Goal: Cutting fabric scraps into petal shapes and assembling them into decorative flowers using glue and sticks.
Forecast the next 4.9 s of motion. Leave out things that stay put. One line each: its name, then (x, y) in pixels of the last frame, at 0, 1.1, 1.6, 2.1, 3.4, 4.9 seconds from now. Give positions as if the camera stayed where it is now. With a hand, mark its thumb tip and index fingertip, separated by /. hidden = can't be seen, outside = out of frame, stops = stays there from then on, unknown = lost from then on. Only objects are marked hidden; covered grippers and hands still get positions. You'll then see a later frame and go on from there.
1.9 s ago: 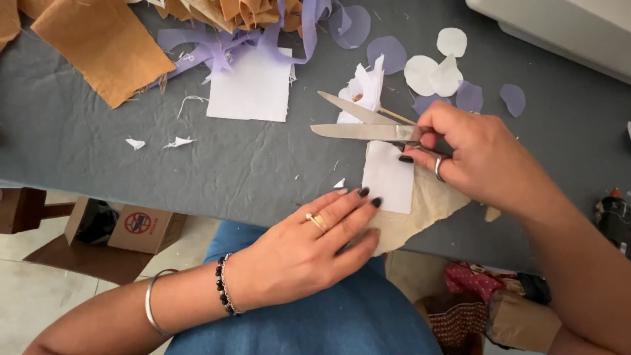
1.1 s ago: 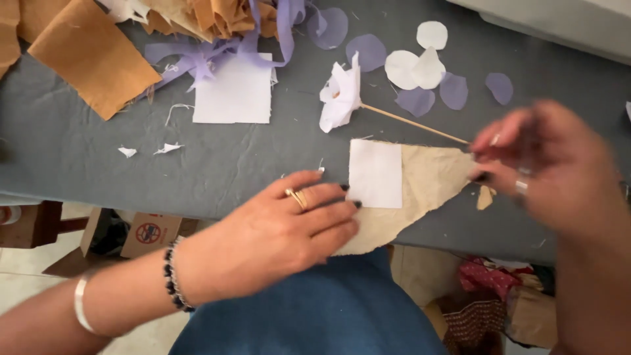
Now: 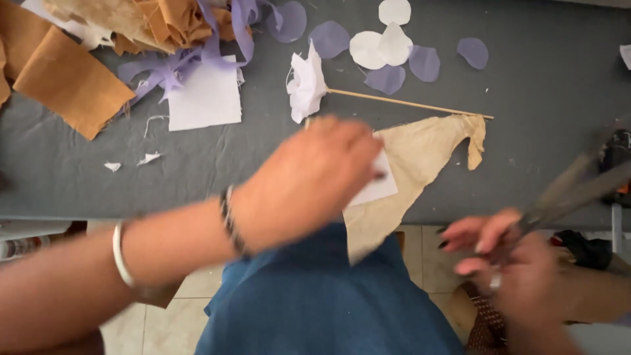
metal scissors: (537, 215) hidden (468, 275) (476, 242) (449, 238) (454, 231)
small white fabric square: (375, 179) (457, 198) (473, 186) (479, 184) (475, 179) (471, 189)
irregular beige fabric scrap: (409, 168) (465, 154) (480, 143) (479, 138) (467, 138) (465, 148)
left hand: (382, 178)/(373, 160) (443, 210)/(456, 181) (459, 201)/(475, 169) (459, 202)/(478, 168) (451, 198)/(470, 159) (448, 208)/(467, 174)
right hand: (459, 271)/(484, 252) (529, 222)/(581, 214) (496, 348)/(436, 315) (485, 301)/(442, 287) (439, 283)/(430, 283) (447, 277)/(431, 275)

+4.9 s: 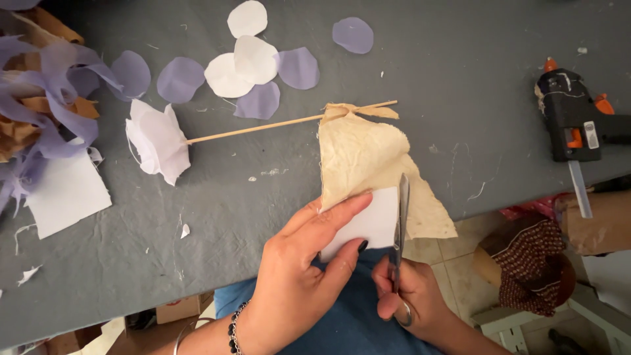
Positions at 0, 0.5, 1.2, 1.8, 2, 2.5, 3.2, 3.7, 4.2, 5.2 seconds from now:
metal scissors: (398, 242) (399, 240) (389, 273) (370, 270) (373, 269) (374, 265) (350, 255) (378, 239) (375, 222) (345, 192)
small white fabric square: (367, 221) (364, 228) (295, 258) (273, 266) (268, 267) (261, 272) (247, 286) (242, 278) (238, 284) (94, 230)
irregular beige fabric scrap: (370, 158) (374, 162) (373, 164) (375, 164) (374, 164) (369, 163) (352, 166) (332, 142) (319, 145) (398, 3)
left hand: (358, 240)/(364, 199) (359, 251)/(368, 209) (296, 238)/(311, 247) (258, 243)/(300, 252) (253, 244)/(293, 251) (249, 250)/(289, 258) (244, 263)/(277, 272) (242, 255)/(273, 262) (237, 258)/(272, 267) (96, 219)/(99, 221)
right hand: (389, 307)/(390, 294) (395, 301)/(389, 290) outside/(405, 315) outside/(386, 305) (371, 352)/(391, 307) (371, 343)/(393, 308) (346, 332)/(374, 295) (385, 309)/(387, 291) (396, 292)/(391, 278) (310, 245)/(319, 191)

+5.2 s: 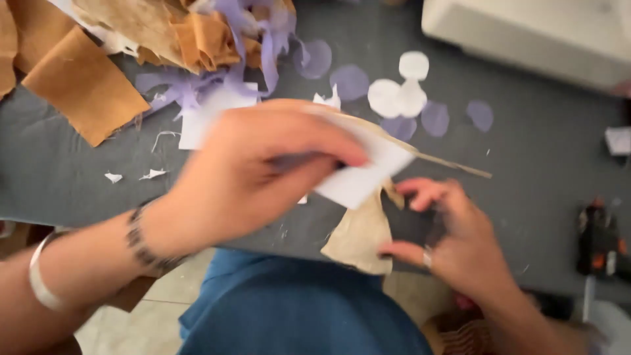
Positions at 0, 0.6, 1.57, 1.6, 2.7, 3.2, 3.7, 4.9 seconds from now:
metal scissors: (439, 222) (590, 227) (533, 183) (537, 189) (537, 237) (437, 255) (429, 248) (458, 240)
small white fabric square: (363, 168) (344, 217) (392, 202) (403, 196) (478, 220) stops
beige fabric square: hidden (347, 192) (357, 223) (361, 219) (417, 244) (426, 251) (416, 240) (418, 227)
left hand: (339, 159)/(359, 162) (328, 236)/(342, 151) (352, 201)/(378, 183) (352, 200)/(379, 185) (439, 245)/(435, 233) (461, 248)/(457, 246) (445, 238)/(405, 256) (440, 232)/(409, 252)
right hand: (381, 252)/(419, 212) (557, 193)/(581, 208) (448, 206)/(484, 211) (457, 207)/(493, 211) (486, 292)/(442, 248) outside/(390, 276) (399, 332)/(394, 280) (431, 324)/(414, 275)

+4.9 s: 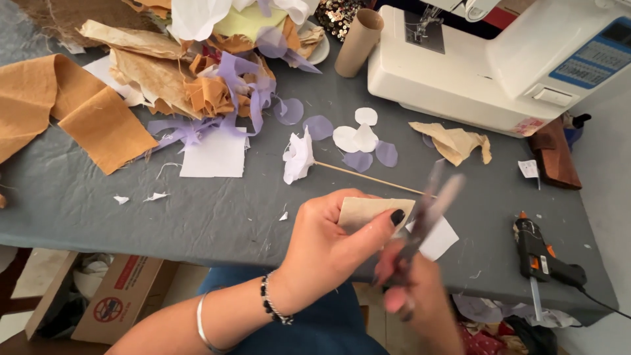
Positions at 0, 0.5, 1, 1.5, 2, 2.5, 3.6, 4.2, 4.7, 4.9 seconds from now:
metal scissors: (414, 240) (393, 202) (382, 202) stops
beige fabric square: (375, 214) (305, 243) (349, 236) (357, 249) (353, 256) (350, 264) (349, 251) (356, 252) (362, 254) (365, 247)
left hand: (390, 216)/(370, 235) (297, 238)/(328, 211) (330, 256)/(338, 226) (319, 249)/(344, 235) (324, 263)/(309, 256) (316, 261)/(316, 260) (310, 258)/(340, 243) (330, 255)/(360, 258) (355, 252)/(365, 204) (350, 253)/(358, 229)
right hand: (398, 303)/(385, 278) (424, 246)/(414, 192) (368, 238)/(369, 242) (378, 245)/(377, 236) (382, 254)/(378, 243) (382, 255)/(369, 264) (379, 246)/(362, 261) (355, 270)/(359, 239) (376, 254)/(378, 248) (378, 249)/(385, 240)

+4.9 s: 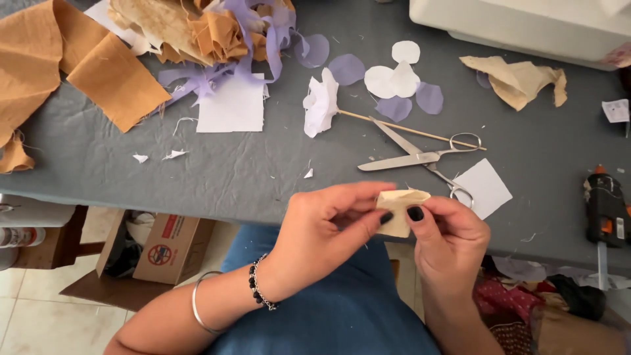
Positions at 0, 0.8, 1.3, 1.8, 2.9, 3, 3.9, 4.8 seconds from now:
metal scissors: (421, 158) (421, 158) (421, 158) (421, 158) (421, 158) (421, 158) (425, 161) (400, 189)
beige fabric square: (399, 210) (389, 220) (387, 216) (385, 215) (383, 236) (381, 237) (347, 185) (375, 159)
left hand: (382, 218)/(393, 191) (360, 216)/(385, 218) (375, 221)/(381, 198) (377, 223)/(383, 200) (386, 242)/(398, 221) (382, 240)/(395, 223) (353, 195)/(355, 192) (378, 173)/(383, 174)
right hand: (414, 211)/(423, 201) (424, 223)/(405, 215) (399, 219)/(410, 216) (397, 223)/(412, 221) (401, 241)/(421, 245) (403, 244)/(418, 246) (471, 183)/(453, 160) (374, 273)/(358, 198)

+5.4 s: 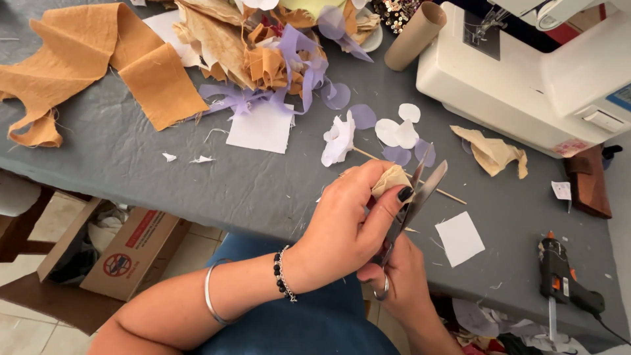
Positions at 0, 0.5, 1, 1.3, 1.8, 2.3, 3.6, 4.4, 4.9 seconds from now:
metal scissors: (403, 217) (406, 223) (408, 225) (413, 227) (451, 233) (481, 232) (430, 221) (437, 246) (441, 236)
beige fabric square: (392, 182) (396, 188) (398, 191) (396, 192) (388, 242) (398, 233) (422, 209) (428, 211) (427, 204)
left hand: (396, 192)/(391, 199) (397, 197)/(401, 201) (400, 201)/(400, 208) (395, 204)/(395, 210) (384, 240)/(377, 254) (401, 236)/(411, 239) (424, 215)/(415, 222) (423, 219)/(426, 225) (421, 214)/(424, 215)
right hand: (371, 275)/(369, 223) (384, 283)/(376, 229) (383, 287)/(372, 231) (383, 291)/(389, 278) (398, 249)/(405, 241) (414, 245)/(415, 245) (376, 290)/(378, 248) (400, 306)/(406, 281) (407, 297)/(407, 279)

